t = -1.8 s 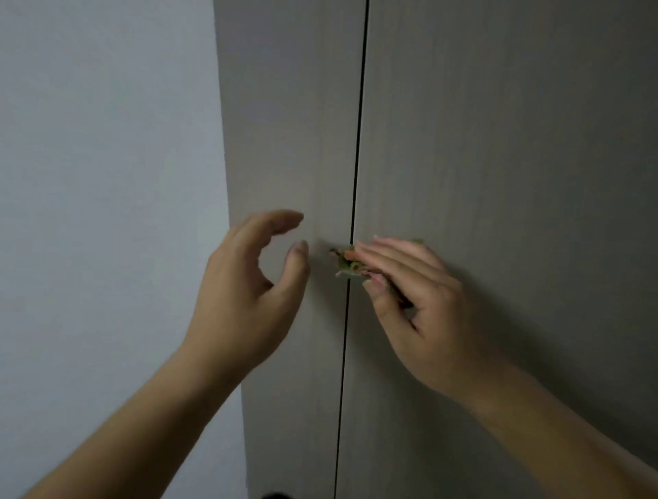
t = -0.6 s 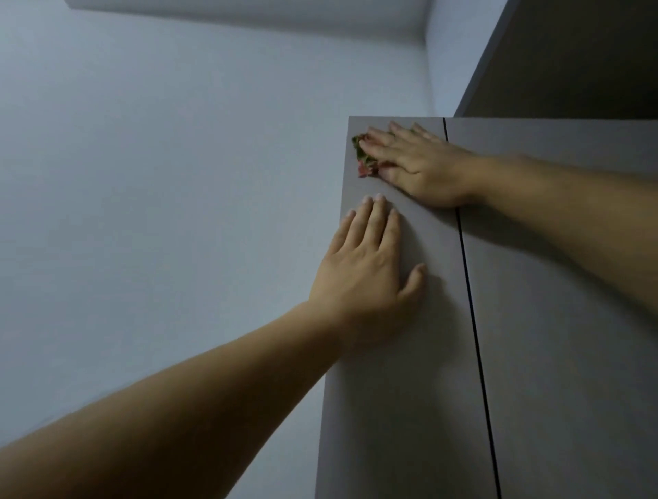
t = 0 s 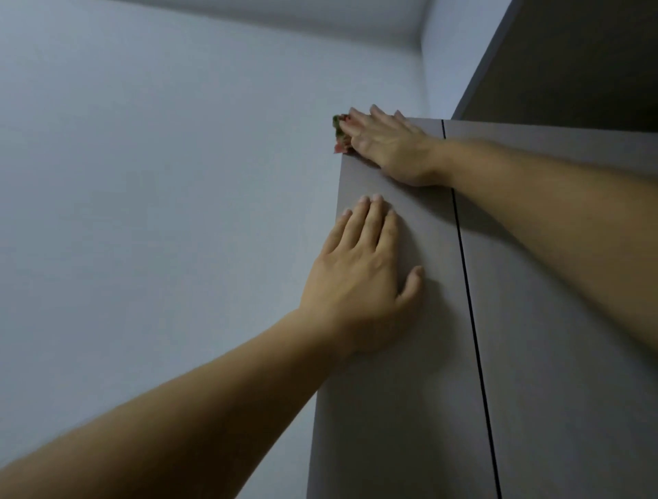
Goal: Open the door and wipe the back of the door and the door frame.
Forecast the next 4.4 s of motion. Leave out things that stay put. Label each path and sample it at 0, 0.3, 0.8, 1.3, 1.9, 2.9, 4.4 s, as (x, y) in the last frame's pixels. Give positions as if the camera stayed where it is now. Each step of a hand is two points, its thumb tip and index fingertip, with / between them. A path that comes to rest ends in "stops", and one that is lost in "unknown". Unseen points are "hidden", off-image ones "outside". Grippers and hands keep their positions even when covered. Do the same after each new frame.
green and pink cleaning cloth: (350, 134) (410, 126) (413, 182) (497, 131) (535, 205) (616, 156) outside
left hand: (424, 265)/(393, 199) (424, 263)/(392, 198) (430, 267)/(407, 203) (516, 243)/(468, 205) (534, 263)/(485, 209) (645, 279)/(583, 224) outside
right hand: (354, 145)/(341, 120) (411, 137)/(404, 110) (420, 204)/(401, 165) (492, 142)/(484, 115) (542, 230)/(502, 181) (604, 174)/(595, 139) outside

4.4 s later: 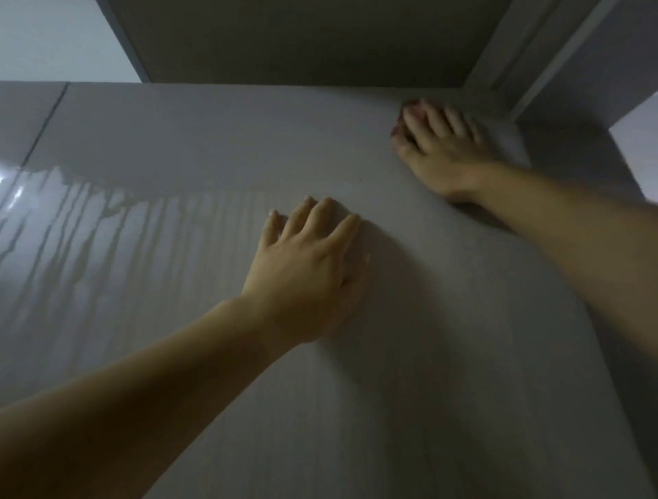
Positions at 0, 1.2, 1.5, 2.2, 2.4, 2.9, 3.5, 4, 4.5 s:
green and pink cleaning cloth: (416, 121) (462, 172) (460, 161) (387, 156) (346, 216) (455, 192) (452, 290) (311, 242) (277, 180)
left hand: (366, 253)/(356, 212) (413, 275)/(389, 219) (405, 278)/(388, 221) (336, 271)/(322, 222) (324, 276)/(316, 222) (346, 280)/(328, 226) (354, 313)/(345, 250) (237, 298)/(246, 249) (200, 288)/(214, 239)
right hand: (392, 138)/(404, 109) (449, 196)/(444, 155) (444, 182)/(449, 142) (372, 178)/(379, 140) (332, 250)/(326, 194) (440, 221)/(446, 179) (428, 331)/(436, 268) (298, 278)/(300, 219) (258, 207)/(269, 161)

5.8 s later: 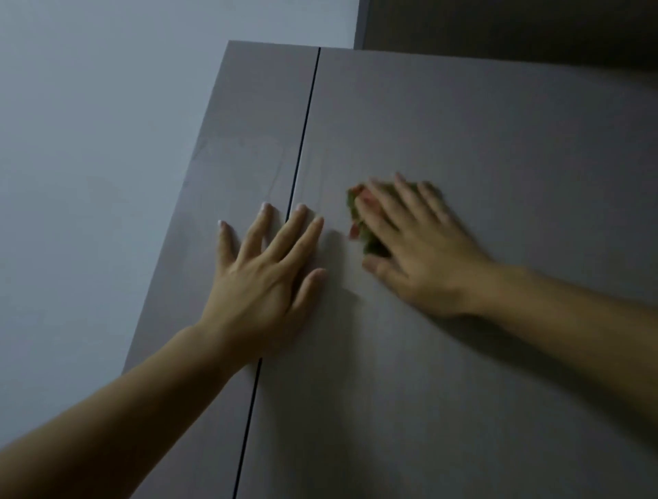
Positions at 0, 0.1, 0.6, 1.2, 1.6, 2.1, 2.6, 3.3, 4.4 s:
green and pink cleaning cloth: (380, 214) (359, 227) (334, 171) (254, 219) (212, 165) (175, 239) (250, 217) (249, 324) (172, 313)
left hand: (322, 266)/(318, 213) (318, 264)/(312, 209) (261, 264)/(251, 220) (223, 312)/(222, 255) (207, 338)/(207, 276) (196, 367)/(201, 306) (199, 367)/(201, 308) (189, 434)/(181, 359) outside/(159, 413)
right hand: (363, 253)/(360, 191) (356, 263)/(340, 206) (322, 195)/(321, 146) (240, 255)/(229, 196) (186, 192)/(191, 143) (172, 274)/(157, 228) (242, 244)/(243, 195) (235, 378)/(236, 313) (150, 364)/(159, 299)

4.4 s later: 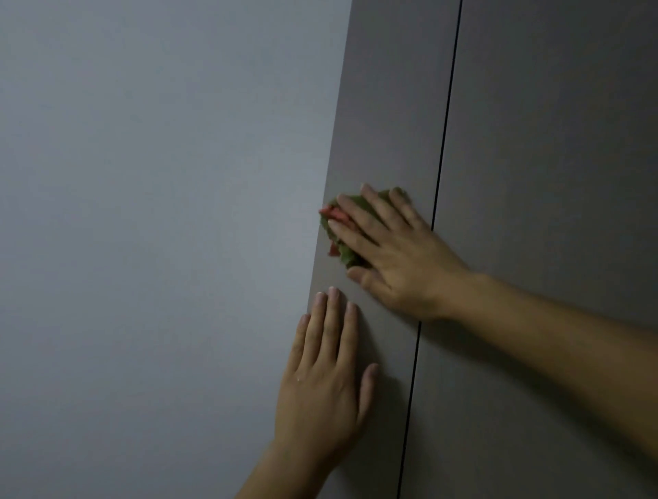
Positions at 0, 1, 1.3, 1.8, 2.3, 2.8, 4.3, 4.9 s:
green and pink cleaning cloth: (355, 224) (477, 205) (477, 254) (564, 186) (628, 164) (617, 238) outside outside
left hand: (369, 361)/(344, 305) (420, 329)/(409, 268) (450, 322)/(442, 264) (503, 306)/(478, 256) (551, 289)/(523, 227) (604, 287)/(571, 234) outside outside
right hand: (347, 265)/(334, 213) (463, 239)/(462, 188) (470, 293)/(460, 240) (552, 223)/(543, 170) (610, 197)/(616, 142) (616, 293)/(582, 233) outside outside

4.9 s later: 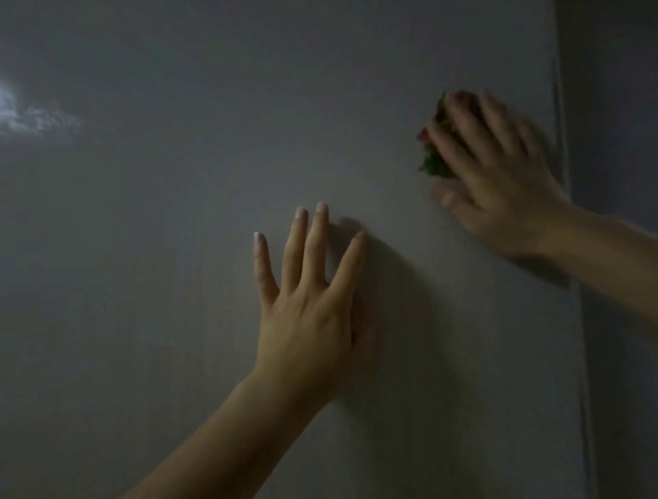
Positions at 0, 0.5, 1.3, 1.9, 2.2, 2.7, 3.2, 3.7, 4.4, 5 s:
green and pink cleaning cloth: (458, 134) (496, 259) (455, 314) (389, 266) (340, 349) (297, 221) (223, 261) (165, 368) (97, 299) (5, 389)
left hand: (359, 298)/(353, 238) (456, 366)/(426, 301) (373, 392)/(346, 325) (309, 393)/(294, 326) (256, 394)/(233, 326) (195, 395)/(181, 329) (134, 406)/(121, 333) (94, 408)/(66, 345) (7, 426)/outside outside
right hand: (435, 181)/(434, 120) (481, 318)/(457, 249) (434, 374)/(421, 305) (380, 310)/(356, 257) (333, 404)/(298, 350) (271, 270)/(262, 214) (191, 321)/(187, 254) (155, 434)/(125, 375) (67, 364)/(59, 292) outside

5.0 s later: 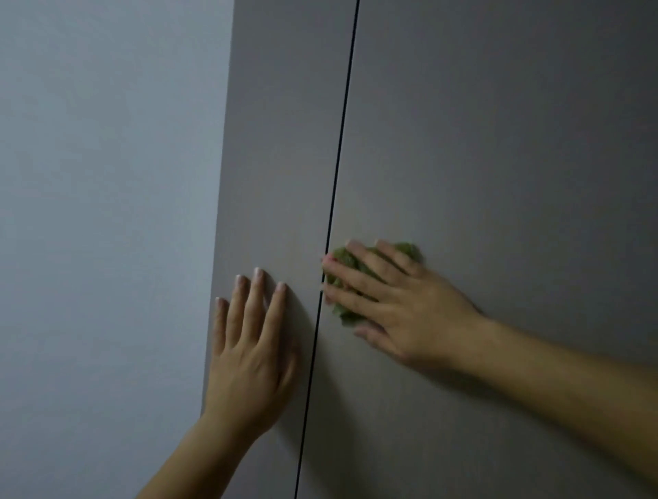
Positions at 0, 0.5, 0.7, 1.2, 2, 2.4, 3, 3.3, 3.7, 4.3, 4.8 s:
green and pink cleaning cloth: (364, 280) (285, 219) (280, 259) (300, 304) (506, 364) (535, 348) (575, 304) (639, 366) outside outside outside
left hand: (292, 341)/(279, 287) (275, 363)/(255, 308) (261, 368)/(246, 314) (298, 337)/(304, 289) (532, 405)/(527, 350) (560, 384)/(553, 332) (588, 337)/(588, 290) (650, 400)/outside outside outside outside
right hand: (355, 322)/(329, 276) (273, 259)/(252, 211) (271, 303)/(249, 255) (372, 371)/(343, 331) (593, 415)/(587, 363) (632, 416)/(620, 363) outside outside outside outside outside

